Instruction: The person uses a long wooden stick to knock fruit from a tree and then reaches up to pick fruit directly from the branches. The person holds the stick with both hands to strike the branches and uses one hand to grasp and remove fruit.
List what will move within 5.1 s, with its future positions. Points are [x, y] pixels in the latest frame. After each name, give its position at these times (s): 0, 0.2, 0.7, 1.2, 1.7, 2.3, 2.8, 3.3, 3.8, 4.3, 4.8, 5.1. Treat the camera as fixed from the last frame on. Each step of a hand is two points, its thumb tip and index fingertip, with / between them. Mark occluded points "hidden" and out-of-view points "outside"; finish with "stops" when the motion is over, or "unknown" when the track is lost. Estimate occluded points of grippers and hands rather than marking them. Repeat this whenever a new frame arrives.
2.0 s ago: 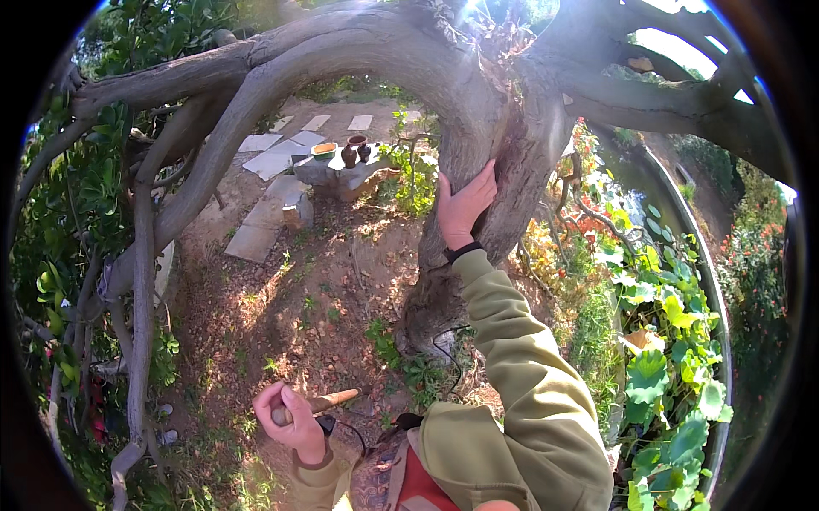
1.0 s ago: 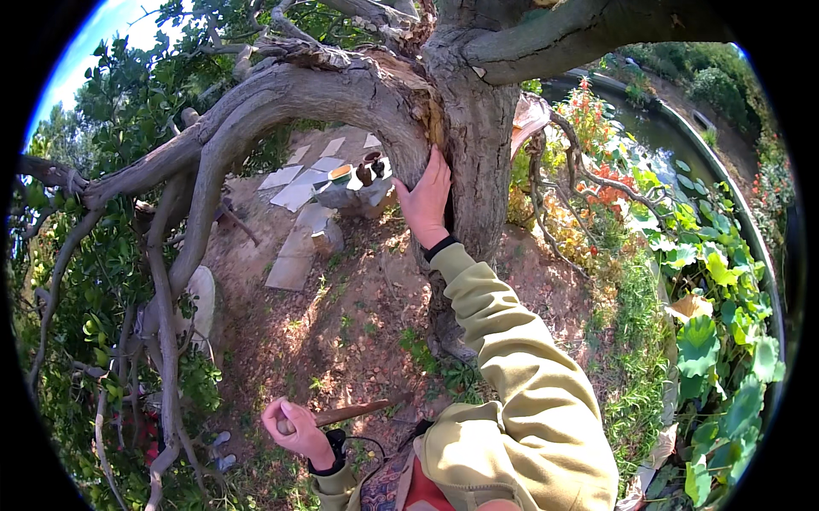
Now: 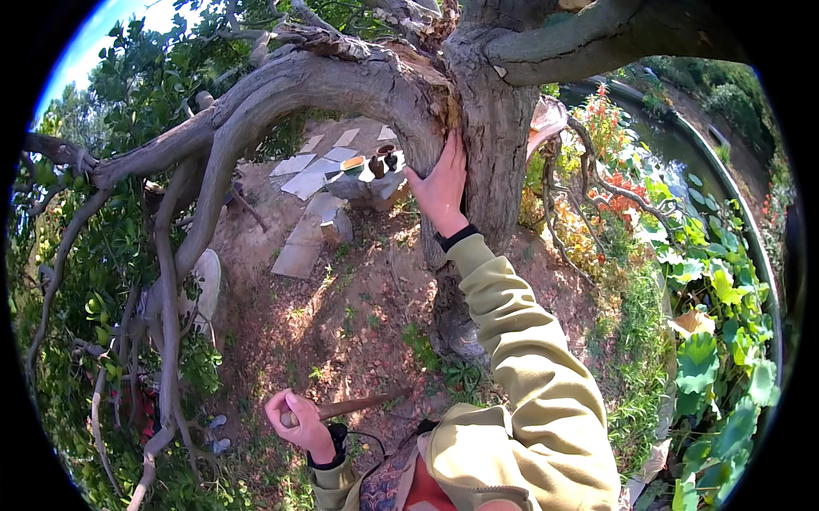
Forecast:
long wooden stick: [339, 409] [337, 410] [328, 405] [316, 410] [308, 412] [301, 408] [300, 410] [301, 412] [303, 409] [307, 397] [306, 406] [296, 406]
left hand: [289, 395]/[287, 392] [288, 397]/[286, 393] [287, 391]/[287, 387] [286, 400]/[282, 396] [283, 407]/[277, 402] [279, 405]/[275, 401] [265, 398]/[263, 394] [265, 398]/[262, 393] [267, 400]/[264, 396] [279, 390]/[274, 385] [284, 401]/[277, 396] [281, 402]/[274, 398]
right hand: [409, 168]/[455, 132] [403, 160]/[454, 121] [410, 153]/[457, 117] [439, 282]/[451, 263] [446, 268]/[465, 245] [420, 175]/[466, 143] [406, 154]/[464, 123] [413, 154]/[462, 122] [415, 155]/[464, 125] [418, 159]/[466, 128] [415, 146]/[453, 113] [419, 142]/[464, 114]

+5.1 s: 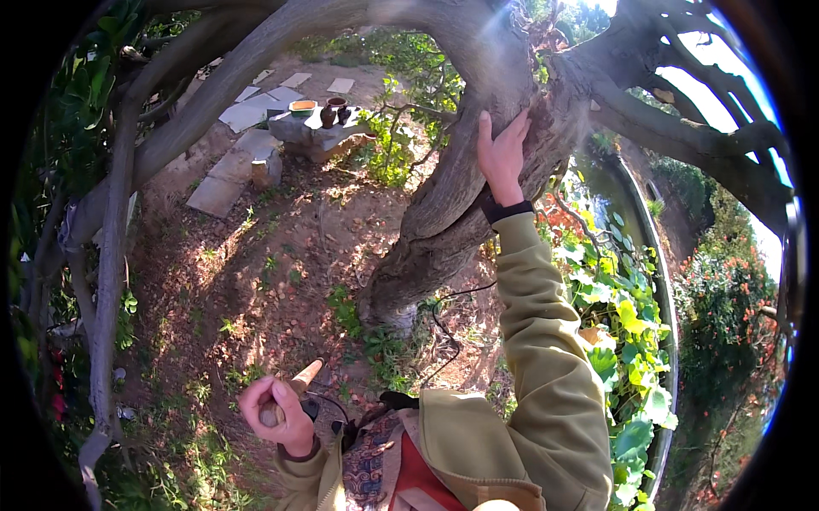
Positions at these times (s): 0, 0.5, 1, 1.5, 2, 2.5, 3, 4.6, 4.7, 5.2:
long wooden stick: [296, 388] [269, 385] [262, 376] [273, 380] [287, 381] [301, 354] [290, 368] [307, 415] stops
left hand: [273, 384]/[263, 379] [256, 393]/[245, 387] [257, 384]/[244, 378] [269, 391]/[254, 381] [283, 375]/[275, 367] [305, 343]/[297, 332] [290, 358]/[279, 350] [265, 392]/[262, 394] [265, 393]/[263, 395] [273, 396]/[271, 398]
right hand: [485, 116]/[528, 112] [480, 156]/[512, 145] [537, 143]/[544, 117] [545, 118]/[548, 110] [546, 124]/[549, 122] [542, 125]/[544, 114] [546, 128]/[546, 123] [523, 114]/[525, 99] stops

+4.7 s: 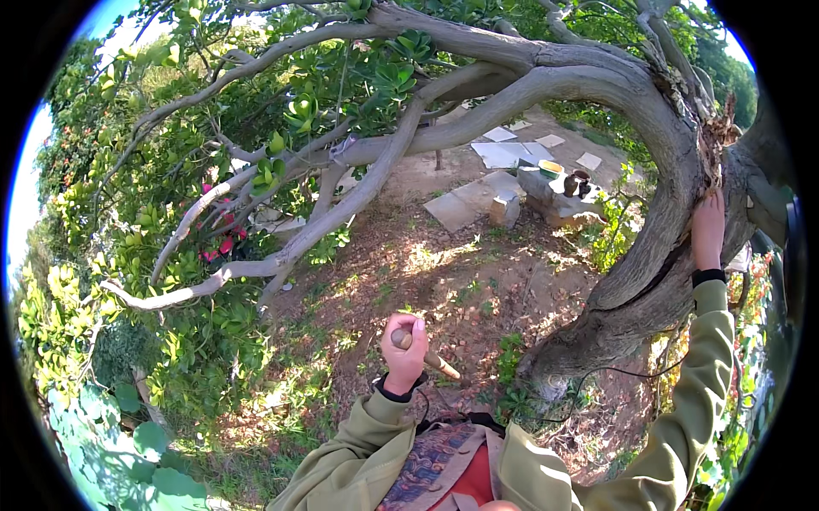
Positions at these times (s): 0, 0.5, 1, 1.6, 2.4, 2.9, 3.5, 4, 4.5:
long wooden stick: [430, 359] [427, 363] [439, 365] [456, 364] [462, 372] [460, 366] [439, 355] [444, 352] [446, 355]
left hand: [418, 322]/[415, 324] [421, 328]/[419, 330] [416, 332]/[414, 333] [431, 329]/[429, 330] [439, 336]/[436, 337] [438, 328]/[435, 329] [410, 313]/[409, 319] [419, 313]/[417, 317] [420, 316]/[418, 319]
right hand: [704, 212]/[708, 198] [708, 211]/[709, 197] [699, 209]/[703, 203] [697, 208]/[699, 202] [662, 260]/[670, 259] [668, 157]/[699, 138] [659, 86]/[667, 76] [662, 85]/[665, 80] [647, 107]/[650, 101]

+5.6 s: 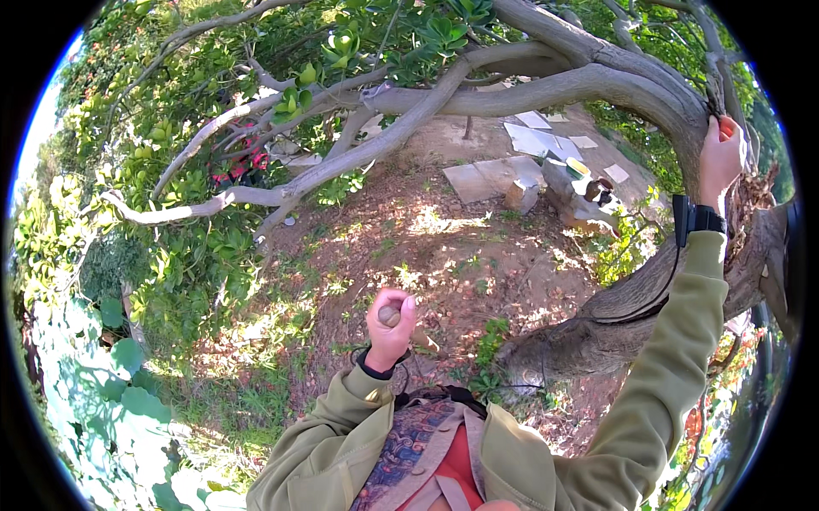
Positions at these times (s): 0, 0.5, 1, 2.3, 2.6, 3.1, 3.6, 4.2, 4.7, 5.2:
long wooden stick: [394, 319] [402, 318] [406, 317] hidden [469, 319] [456, 325] [442, 329] [426, 323] [417, 311] [438, 310]

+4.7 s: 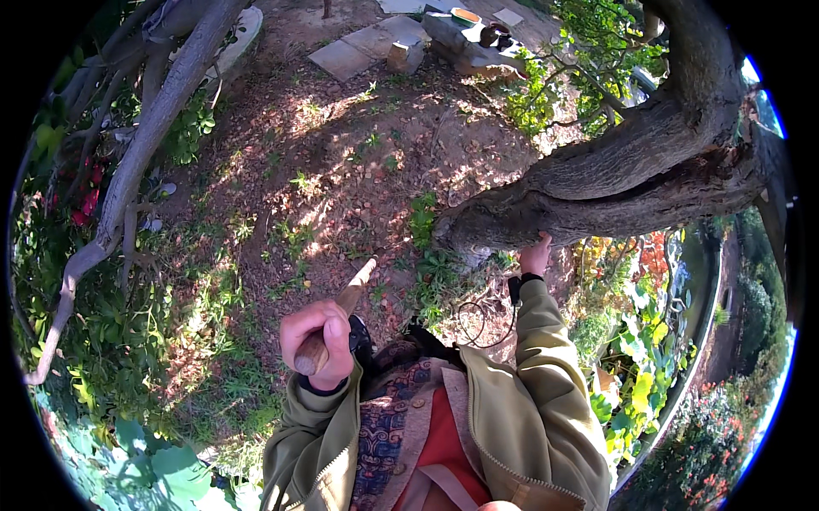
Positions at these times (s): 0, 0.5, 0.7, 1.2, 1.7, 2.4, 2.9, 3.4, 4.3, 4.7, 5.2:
long wooden stick: [343, 307] [371, 297] [389, 305] [415, 316] [421, 318] [419, 318] [418, 317] [419, 316] [424, 317] [415, 317] [380, 327]
left hand: [335, 321]/[321, 314] [348, 301]/[337, 293] [355, 295]/[348, 290] [374, 295]/[368, 291] [379, 295]/[375, 293] [378, 295]/[374, 293] [374, 296]/[370, 294] [375, 295]/[370, 293] [385, 295]/[380, 296] [392, 292]/[387, 291] [400, 299]/[395, 300]
right hand: [531, 247]/[541, 233] [516, 253]/[523, 242] [517, 238]/[527, 226] [547, 235]/[550, 230] [547, 236]/[552, 231] [567, 231]/[572, 233] [571, 230]/[577, 234] [576, 234]/[581, 233] [590, 232]/[593, 227] [623, 230]/[637, 226] [524, 200]/[518, 190]

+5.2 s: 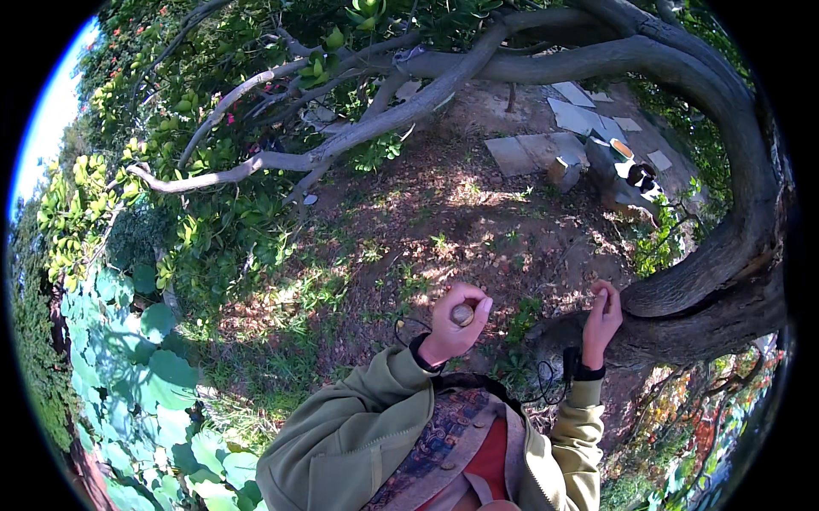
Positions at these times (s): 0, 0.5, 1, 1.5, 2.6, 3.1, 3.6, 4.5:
long wooden stick: [463, 316] [454, 293] [482, 286] [490, 279] [505, 262] [522, 262] [513, 250] [509, 245]
left hand: [486, 303]/[483, 301] [470, 291]/[464, 267] [322, 220]/[304, 210] [362, 178]/[344, 160] [425, 112]/[406, 81] [436, 93]/[409, 68] [422, 76]/[408, 56] [420, 85]/[410, 75]
right hand: [603, 294]/[602, 285] [442, 308]/[440, 288] [469, 270]/[470, 270] [478, 262]/[481, 260] [498, 246]/[502, 242] [521, 243]/[525, 240] [514, 230]/[517, 229] [509, 225]/[513, 223]

